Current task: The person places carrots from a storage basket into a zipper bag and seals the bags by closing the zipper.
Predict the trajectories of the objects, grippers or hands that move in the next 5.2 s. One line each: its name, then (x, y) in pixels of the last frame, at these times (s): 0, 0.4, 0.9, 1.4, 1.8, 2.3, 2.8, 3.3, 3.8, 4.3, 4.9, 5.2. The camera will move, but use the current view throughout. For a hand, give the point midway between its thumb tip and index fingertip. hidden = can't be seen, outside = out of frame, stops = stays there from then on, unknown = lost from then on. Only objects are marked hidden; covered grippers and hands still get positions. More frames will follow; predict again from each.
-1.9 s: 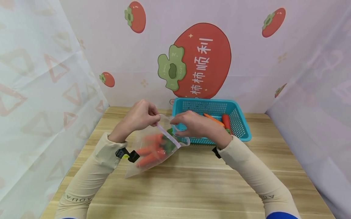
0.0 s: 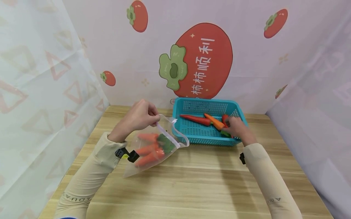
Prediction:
orange carrot with green leaves: (217, 123) (217, 123) (215, 123) (217, 122) (220, 120) (222, 117) (220, 119) (216, 122) (210, 123) (198, 122) (180, 127) (166, 134)
right hand: (224, 128) (221, 128) (219, 127) (222, 128) (225, 124) (229, 121) (228, 123) (225, 126) (220, 126) (209, 124) (191, 127) (176, 131)

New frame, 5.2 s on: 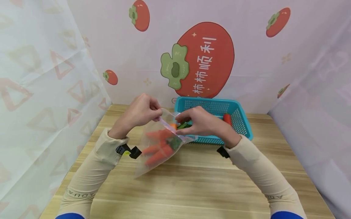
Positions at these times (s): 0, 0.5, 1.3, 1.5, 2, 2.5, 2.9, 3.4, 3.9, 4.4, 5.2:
orange carrot with green leaves: (167, 132) (154, 147) (154, 147) (154, 147) (154, 147) (154, 148) stops
red chili pepper: (228, 121) (228, 121) (228, 121) (228, 121) (228, 121) (228, 122) (226, 122) (224, 120) (226, 115) (219, 111) (206, 117)
right hand: (177, 129) (193, 121) (226, 123) (232, 128) (233, 131) (231, 130) (231, 131) (232, 127) (236, 117) (234, 114) (231, 114)

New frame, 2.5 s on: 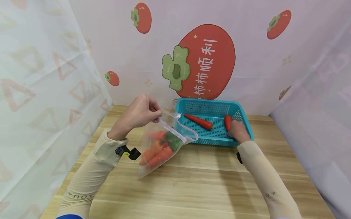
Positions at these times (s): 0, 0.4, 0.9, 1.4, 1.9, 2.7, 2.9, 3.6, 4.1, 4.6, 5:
red chili pepper: (228, 123) (226, 123) (223, 121) (224, 117) (214, 114) (200, 122) (197, 121) (184, 120) (174, 122) (161, 129) (152, 141)
right hand: (232, 132) (232, 133) (233, 128) (237, 119) (235, 115) (232, 115) (229, 115) (208, 115) (192, 115) (177, 123) (175, 121)

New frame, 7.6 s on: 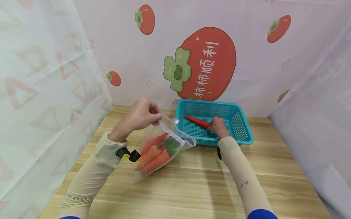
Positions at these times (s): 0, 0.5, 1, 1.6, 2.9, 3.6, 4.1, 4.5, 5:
red chili pepper: (200, 122) (199, 121) (205, 118) (211, 117) (210, 118) (210, 118) (199, 117) (189, 116) (181, 124)
right hand: (210, 128) (209, 126) (215, 120) (221, 118) (231, 121) (230, 118) (218, 115) (208, 114) (196, 119)

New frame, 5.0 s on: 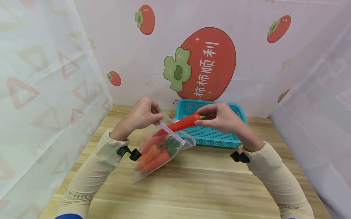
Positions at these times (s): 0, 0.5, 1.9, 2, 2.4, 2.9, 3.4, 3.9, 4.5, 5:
clear zipper bag: (160, 148) (160, 149) (162, 151) (162, 152) (161, 150) (158, 147) (165, 142) (173, 141) (174, 153) (172, 152)
red chili pepper: (152, 143) hidden (161, 135) (162, 136) (161, 134) (167, 136) (182, 146) (189, 146) (193, 159) (189, 156)
red chili pepper: (180, 125) (167, 133) (156, 155) (156, 155) (154, 155) (156, 149) (160, 144) hidden hidden hidden
left hand: (160, 118) (160, 118) (158, 118) (159, 119) (159, 118) (145, 120) (128, 128) (144, 124) (138, 130) (138, 124)
right hand: (196, 119) (183, 125) (178, 129) (178, 130) (178, 129) (180, 123) (187, 119) (199, 120) (211, 131) (207, 126)

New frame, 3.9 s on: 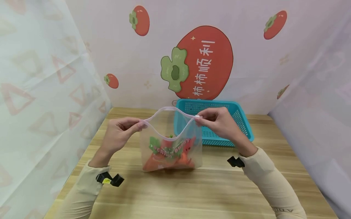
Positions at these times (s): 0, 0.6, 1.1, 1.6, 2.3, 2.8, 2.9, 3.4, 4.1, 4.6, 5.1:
clear zipper bag: (171, 142) (172, 154) (171, 154) (170, 150) (168, 153) stops
red chili pepper: (187, 147) (191, 160) (188, 157) (187, 151) (185, 152) stops
left hand: (141, 126) (135, 132) (136, 126) (135, 125) (133, 125) (133, 124) (132, 124) (129, 120) (175, 115) (196, 120) (198, 122)
right hand: (197, 120) (209, 131) (206, 126) (204, 120) (200, 122) stops

